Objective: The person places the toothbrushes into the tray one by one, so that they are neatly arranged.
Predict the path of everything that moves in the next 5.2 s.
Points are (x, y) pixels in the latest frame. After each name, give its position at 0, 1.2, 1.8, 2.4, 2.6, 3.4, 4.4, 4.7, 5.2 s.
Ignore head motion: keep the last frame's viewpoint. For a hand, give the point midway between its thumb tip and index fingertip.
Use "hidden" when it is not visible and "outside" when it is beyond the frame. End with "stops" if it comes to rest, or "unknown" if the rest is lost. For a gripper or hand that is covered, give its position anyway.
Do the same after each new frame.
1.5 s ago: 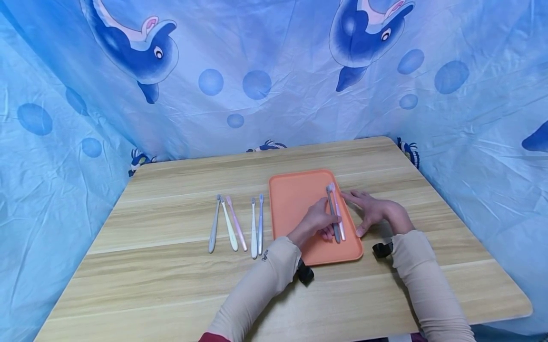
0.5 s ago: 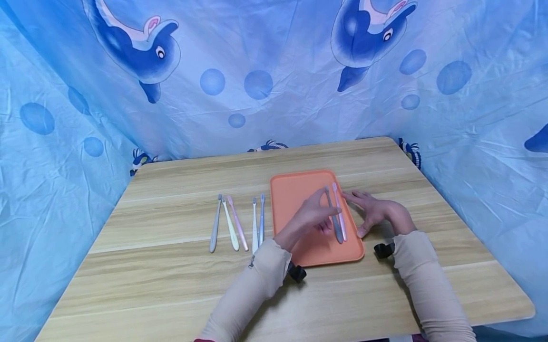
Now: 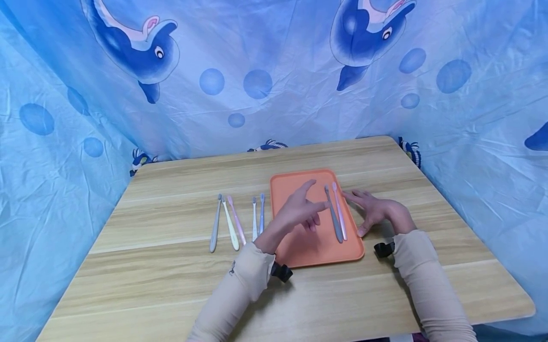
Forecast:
left hand: (320, 192) (259, 183) (243, 180) (244, 180) (244, 180) (242, 180) (209, 188) (205, 197) (203, 210)

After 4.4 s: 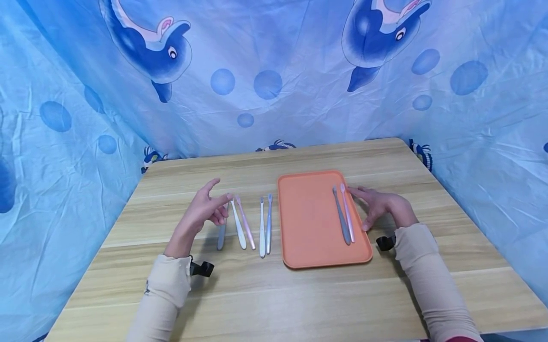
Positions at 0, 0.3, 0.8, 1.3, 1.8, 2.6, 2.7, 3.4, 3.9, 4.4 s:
light gray toothbrush: (223, 225) (223, 225) (223, 225) (223, 225) (226, 221) (223, 222) (223, 222) (220, 213) (222, 205) (222, 197)
left hand: (219, 187) (214, 196) (213, 208) (215, 219) (219, 224) (219, 224) (219, 224) (215, 217) (217, 208) (221, 199)

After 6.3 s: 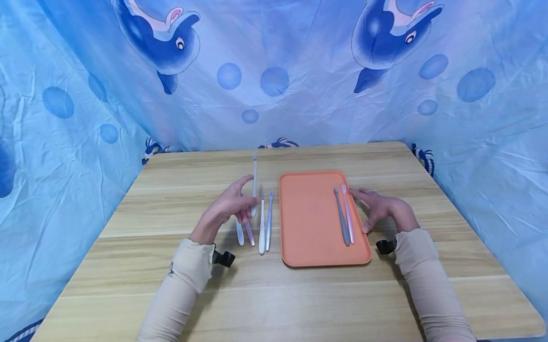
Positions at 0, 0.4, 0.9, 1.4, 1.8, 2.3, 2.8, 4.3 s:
light gray toothbrush: (255, 186) (268, 187) (279, 187) (294, 190) (305, 193) (317, 196) (324, 200) (335, 214)
left hand: (252, 188) (265, 190) (277, 191) (293, 192) (304, 194) (316, 198) (324, 202) (336, 223)

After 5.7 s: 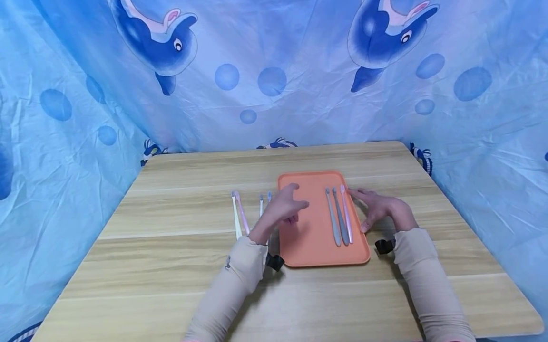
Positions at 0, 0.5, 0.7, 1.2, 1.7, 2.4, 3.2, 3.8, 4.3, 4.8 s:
left hand: (299, 195) (265, 190) (254, 190) (241, 195) (231, 204) (230, 217) stops

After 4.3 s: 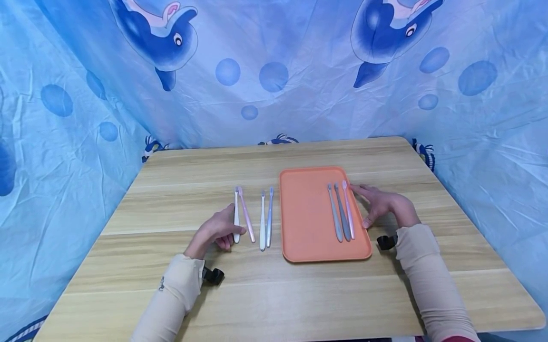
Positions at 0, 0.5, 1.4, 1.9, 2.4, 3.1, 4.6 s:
white toothbrush: (236, 216) (236, 215) (232, 209) (234, 204) (237, 200) (249, 198) (272, 198)
left hand: (233, 219) (233, 218) (228, 211) (229, 206) (232, 202) (245, 200) (270, 199)

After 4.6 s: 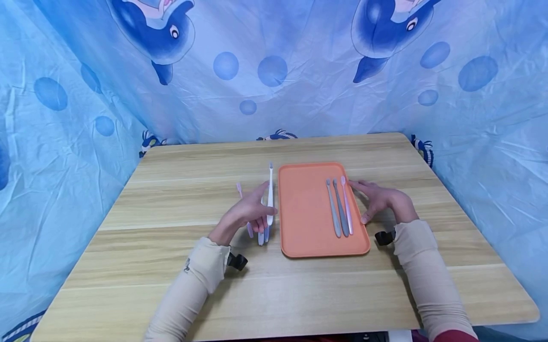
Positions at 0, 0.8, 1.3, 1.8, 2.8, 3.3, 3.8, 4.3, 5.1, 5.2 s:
white toothbrush: (271, 195) (287, 198) (297, 201) (306, 203) (323, 207) (327, 209) stops
left hand: (268, 196) (286, 200) (295, 202) (304, 205) (325, 211) (330, 218) (328, 214) (325, 211) (310, 195) (304, 193)

